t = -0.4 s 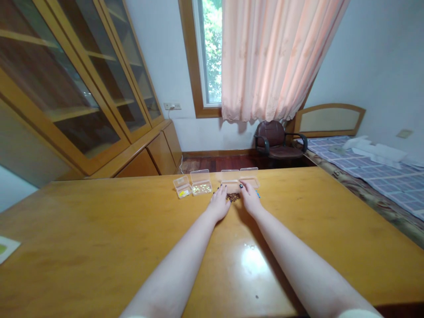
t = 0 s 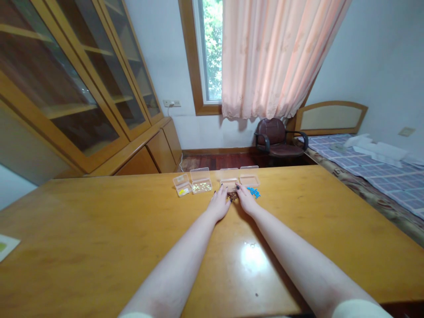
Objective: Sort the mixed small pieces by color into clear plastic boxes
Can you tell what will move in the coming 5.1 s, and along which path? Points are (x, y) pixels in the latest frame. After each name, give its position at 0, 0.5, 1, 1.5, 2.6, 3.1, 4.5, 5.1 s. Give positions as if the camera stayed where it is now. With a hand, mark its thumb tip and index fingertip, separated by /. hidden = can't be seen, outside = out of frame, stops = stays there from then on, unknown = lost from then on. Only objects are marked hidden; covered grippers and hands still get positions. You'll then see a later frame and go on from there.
clear hinged plastic box: (229, 183) (228, 194) stops
pile of small brown pieces: (233, 196) (232, 209) stops
left hand: (230, 201)/(227, 189) (229, 216)/(226, 200) (224, 213)/(226, 199) (217, 212)/(221, 210) (213, 210)/(212, 206) (212, 209)/(211, 208) (219, 212)/(221, 209) (222, 213)/(222, 214)
right hand: (237, 187)/(233, 184) (245, 196)/(235, 193) (245, 193)/(241, 193) (242, 213)/(237, 212) (242, 210)/(242, 212) (240, 202)/(238, 203) (228, 242)/(223, 239) (226, 229)/(225, 229)

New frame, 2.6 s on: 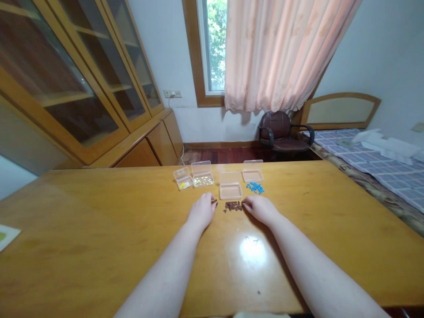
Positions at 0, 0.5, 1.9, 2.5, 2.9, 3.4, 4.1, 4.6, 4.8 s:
left hand: (215, 204)/(213, 200) (214, 202)/(213, 202) (221, 206)/(223, 204) (224, 207)/(223, 208) (223, 205)/(223, 206) (222, 196)/(224, 192) (227, 200)/(230, 198) (226, 203)/(230, 200) (227, 208)/(231, 205)
right hand: (245, 204)/(244, 207) (243, 197)/(241, 197) (229, 237)/(225, 234) (228, 223)/(227, 224) (230, 219)/(230, 221) (231, 216)/(231, 217) (238, 203)/(237, 204) stops

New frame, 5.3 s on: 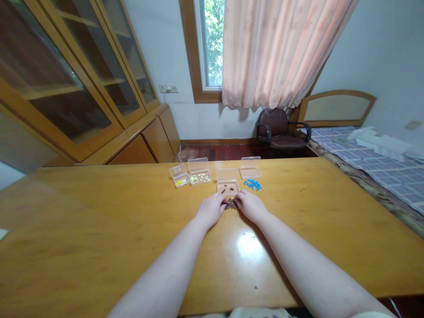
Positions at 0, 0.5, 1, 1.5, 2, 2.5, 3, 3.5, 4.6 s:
right hand: (235, 199)/(236, 202) (237, 194)/(237, 196) (231, 200)/(227, 197) (242, 188)/(239, 187) (238, 198)/(236, 199) (239, 195)/(237, 197) (241, 190)/(239, 189) (239, 201)/(236, 204) (240, 189)/(238, 189)

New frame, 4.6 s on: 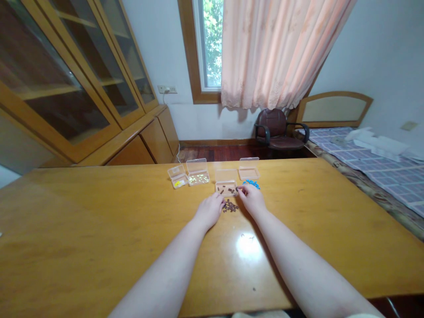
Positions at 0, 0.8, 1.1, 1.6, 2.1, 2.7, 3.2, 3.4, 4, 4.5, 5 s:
left hand: (223, 204)/(224, 205) (233, 215)/(234, 210) (230, 212)/(231, 209) (227, 209)/(229, 208) (222, 202)/(225, 201) (220, 197)/(225, 191) (220, 202)/(223, 201) (226, 209)/(229, 208) (220, 203)/(223, 200) (219, 203)/(221, 202) (219, 205)/(220, 204)
right hand: (239, 190)/(237, 189) (237, 195)/(234, 195) (236, 196)/(233, 196) (237, 211)/(235, 211) (235, 210)/(232, 212) (235, 208)/(233, 210) (234, 212)/(232, 212) (234, 211)/(231, 212) (235, 204)/(232, 203) (233, 207)/(230, 206) (233, 206)/(232, 207)

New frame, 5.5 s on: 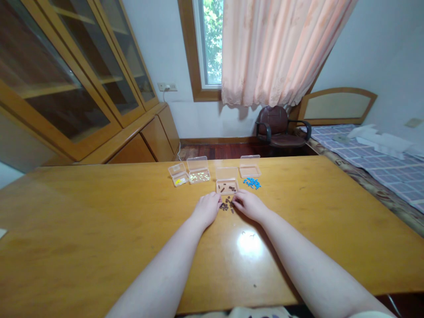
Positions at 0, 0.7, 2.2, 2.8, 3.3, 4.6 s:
left hand: (221, 203)/(220, 203) (225, 204)/(230, 198) (223, 202)/(228, 200) (220, 199)/(223, 188) (222, 200)/(223, 190) (214, 204)/(215, 204)
right hand: (234, 202)/(234, 205) (237, 193)/(234, 191) (231, 199)/(232, 202) (237, 189)/(236, 190) (237, 189)/(235, 189) (239, 203)/(237, 204)

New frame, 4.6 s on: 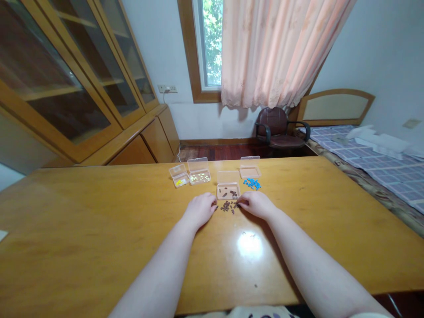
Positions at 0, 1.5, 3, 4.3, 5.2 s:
left hand: (214, 205)/(215, 205) (220, 205)/(220, 205) (221, 202)/(223, 202) (224, 208)/(228, 206) (225, 208)/(229, 206)
right hand: (240, 204)/(237, 204) (237, 211)/(234, 214) (239, 194)/(238, 195) (231, 206)/(231, 207) (238, 195)/(236, 189)

